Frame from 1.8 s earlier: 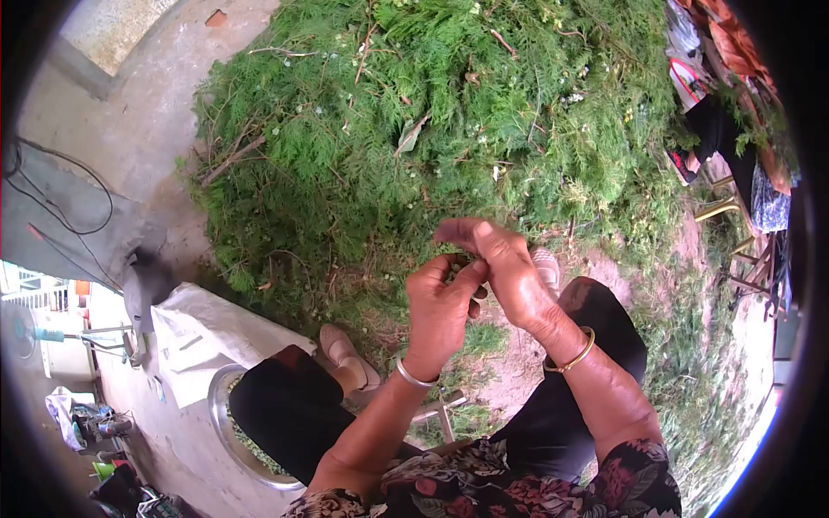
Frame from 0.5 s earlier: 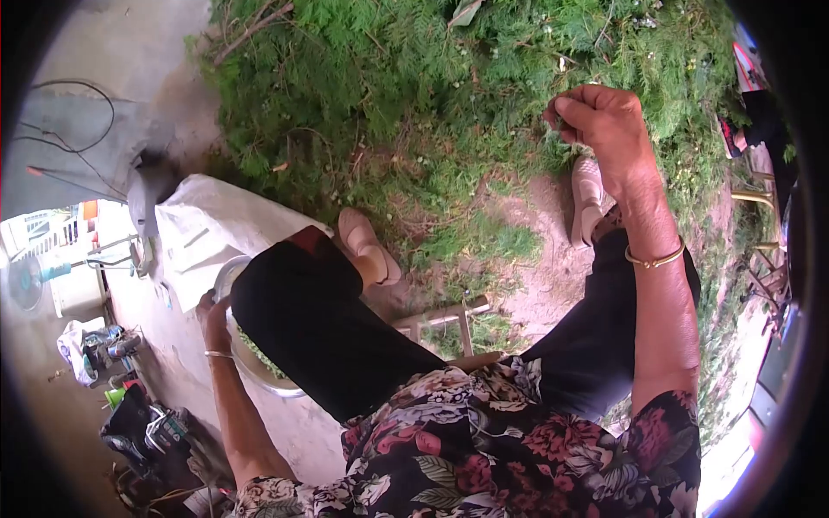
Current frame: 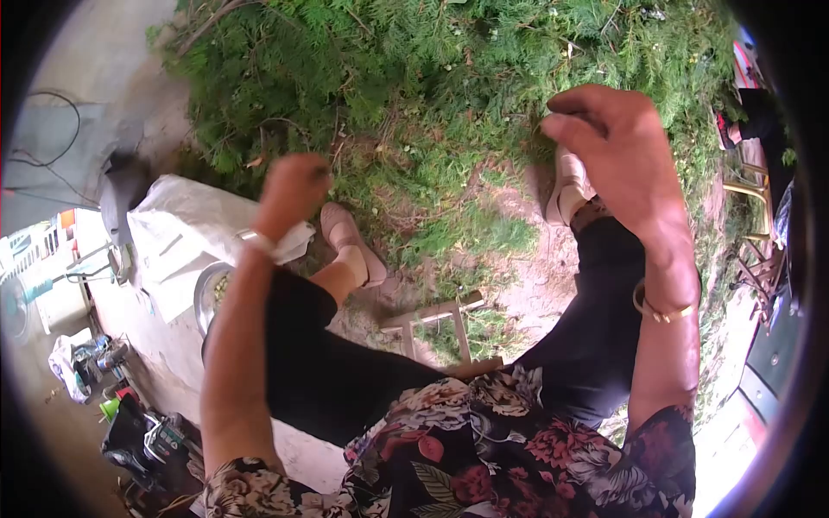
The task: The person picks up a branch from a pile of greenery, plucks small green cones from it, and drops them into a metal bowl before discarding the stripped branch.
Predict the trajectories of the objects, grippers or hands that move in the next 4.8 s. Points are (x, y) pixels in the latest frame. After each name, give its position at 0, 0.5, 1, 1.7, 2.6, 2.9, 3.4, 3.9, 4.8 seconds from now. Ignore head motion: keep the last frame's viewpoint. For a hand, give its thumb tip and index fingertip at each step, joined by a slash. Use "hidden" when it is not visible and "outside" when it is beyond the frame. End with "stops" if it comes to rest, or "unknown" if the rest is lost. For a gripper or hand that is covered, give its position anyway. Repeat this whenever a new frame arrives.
left hand: (325, 180)/(323, 170) (429, 191)/(417, 188) (458, 206)/(459, 198) (463, 186)/(462, 183) (436, 165)/(433, 166) (436, 175)/(434, 176) (531, 144)/(529, 136) (531, 140)/(534, 144) (421, 149)/(419, 145)
right hand: (551, 116)/(559, 116) (559, 125)/(562, 113) (529, 130)/(532, 112) (540, 138)/(549, 110) (514, 125)/(538, 103) (522, 116)/(542, 97) (550, 162)/(543, 132) (546, 164)/(557, 163) (515, 188)/(521, 176)

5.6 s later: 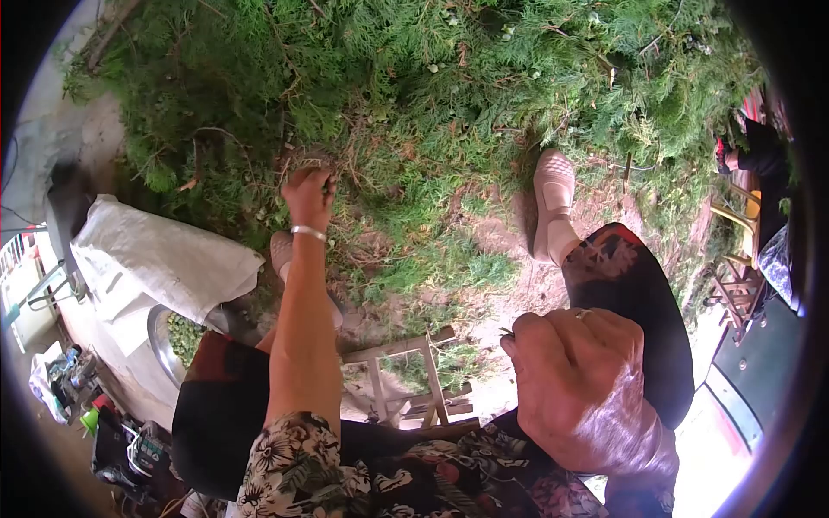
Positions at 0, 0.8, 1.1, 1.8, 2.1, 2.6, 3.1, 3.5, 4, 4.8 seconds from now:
small cypress sprig with green cones: hidden hidden hidden hidden hidden (280, 159) (314, 186) (336, 151) (442, 172) (598, 63)
left hand: (327, 172)/(329, 174) (362, 224)/(359, 223) (326, 243)/(321, 242) (167, 280)/(169, 280) (183, 377)/(168, 360) (292, 208)/(272, 186) (298, 199)/(296, 184) (315, 355)/(334, 297) outside outside/(321, 494)
right hand: (527, 355)/(533, 350) (534, 382)/(540, 367) (511, 361)/(524, 370) (553, 340)/(547, 331) (541, 342)/(530, 329) (497, 357)/(488, 331) (485, 335)/(478, 301) (306, 428)/(368, 324) (666, 302)/(658, 247) (781, 151)/(762, 111)

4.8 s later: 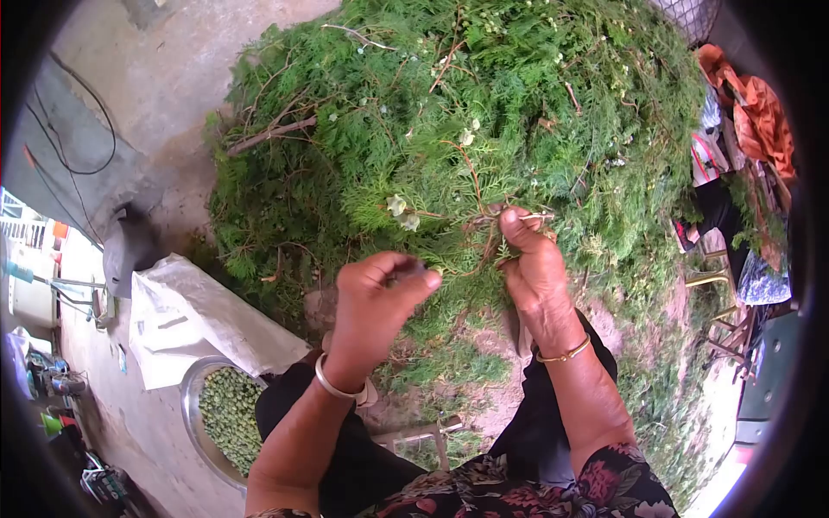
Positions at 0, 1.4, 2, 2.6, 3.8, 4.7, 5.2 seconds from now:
small cypress sprig with green cones: (466, 218) (448, 236) (476, 227) (460, 235) (458, 283) (454, 285) (474, 246)
handful of small green cones: hidden (394, 252) (397, 269) (405, 295) (339, 265) (302, 256) hidden
left hand: (430, 274)/(424, 276) (386, 234)/(388, 238) (386, 250)/(398, 245) (416, 260)/(417, 271) (332, 240)/(337, 243) (298, 225)/(305, 233) (206, 364)/(209, 366)
right hand: (507, 212)/(501, 208) (496, 231)/(490, 228) (525, 212)/(529, 218) (515, 213)/(513, 216) (506, 278)/(501, 270) (505, 281)/(502, 273) (508, 249)/(511, 246)

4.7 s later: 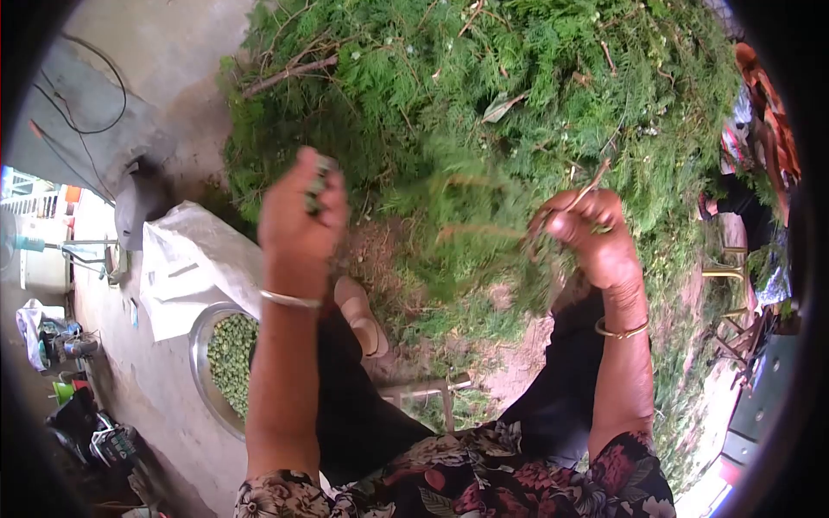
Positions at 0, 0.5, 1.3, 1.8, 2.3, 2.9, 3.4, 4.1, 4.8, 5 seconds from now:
small cypress sprig with green cones: (482, 227) (504, 189) (685, 333) hidden hidden hidden hidden hidden hidden hidden
thin leafy cypress sprig: hidden hidden hidden hidden (433, 200) (421, 187) (417, 183) hidden hidden hidden
left hand: (313, 154)/(321, 163) (212, 310)/(216, 312) (342, 276)/(343, 252) (382, 255)/(370, 244) (436, 216)/(425, 207) (421, 201)/(422, 211) (431, 195)/(423, 199) (405, 158)/(393, 152) (553, 122)/(539, 84) (590, 74)/(561, 32)
right hand: (537, 227)/(534, 218) (541, 195)/(544, 192) (702, 335)/(710, 322) (650, 269)/(652, 274) (564, 230)/(567, 227) (540, 233)/(551, 230) (531, 247)/(548, 241) (509, 249)/(524, 240) (517, 248)/(538, 244) (533, 262)/(549, 253)

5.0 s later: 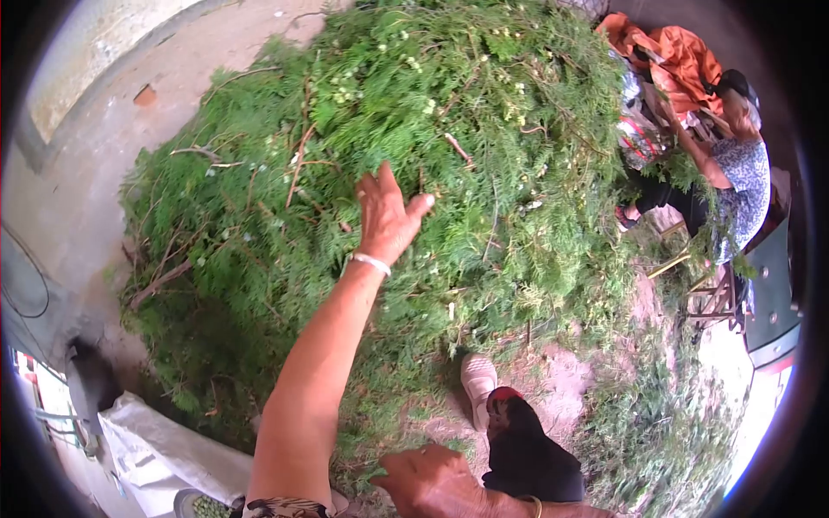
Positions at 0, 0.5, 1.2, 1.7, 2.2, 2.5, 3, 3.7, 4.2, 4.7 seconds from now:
cypress branch with yellowish tips: (395, 162) (396, 145) (381, 309) (386, 294) (386, 294) (386, 294) hidden hidden hidden hidden
bushy cypress branch with pale cones: (356, 114) (356, 114) (356, 114) (356, 114) (356, 114) (351, 129) (325, 342) (337, 377) stops
small yellowish cypress sprig: hidden hidden hidden hidden hidden hidden hidden (450, 348) (460, 321) (459, 331)
left hand: (429, 200)/(383, 162) (413, 173)/(397, 171) (348, 411)/(336, 399) (413, 165)/(381, 113) (382, 132)/(354, 97) (373, 164)/(368, 158) (322, 419)/(315, 411) (353, 403)/(346, 396) (457, 322)/(454, 325) (202, 310)/(186, 296)
right hand: (384, 488)/(397, 479) (395, 469)/(409, 462) (370, 490)/(388, 485) (385, 460)/(392, 458) (405, 410)/(410, 407) (392, 435)/(397, 433) (375, 469)/(375, 454) (409, 503)/(402, 493) (427, 482)/(421, 470) (406, 490)/(398, 478)

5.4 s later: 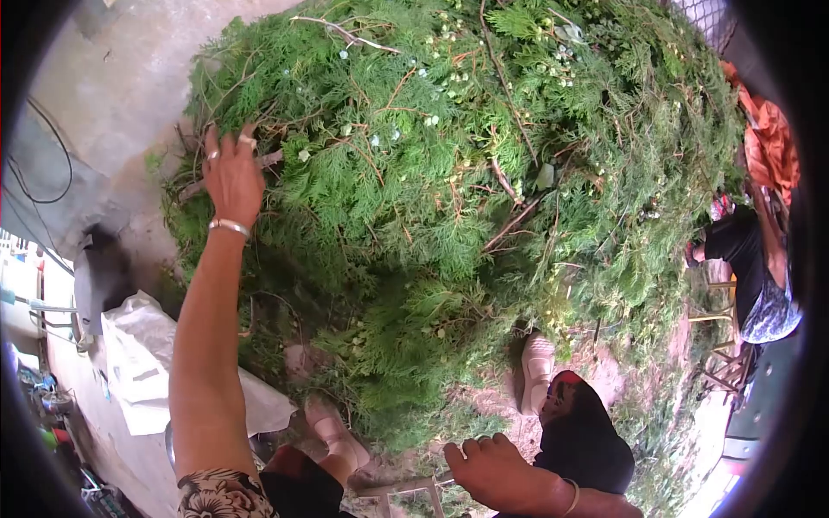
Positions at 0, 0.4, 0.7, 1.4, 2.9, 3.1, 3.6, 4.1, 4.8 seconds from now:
large woody forked cypress branch: (240, 170) (276, 216) (364, 305) (542, 473) (574, 442) (561, 442) (599, 509) hidden (541, 506)
left hand: (257, 163)/(246, 135) (310, 244)/(293, 233) (413, 336)/(390, 337) (561, 478)/(556, 470) (563, 471)/(519, 446) outside/(494, 490) (550, 504)/(544, 472) unknown
right hand: (462, 476)/(460, 452) (477, 471)/(468, 453) (440, 478)/(462, 453) outside outside outside outside unknown

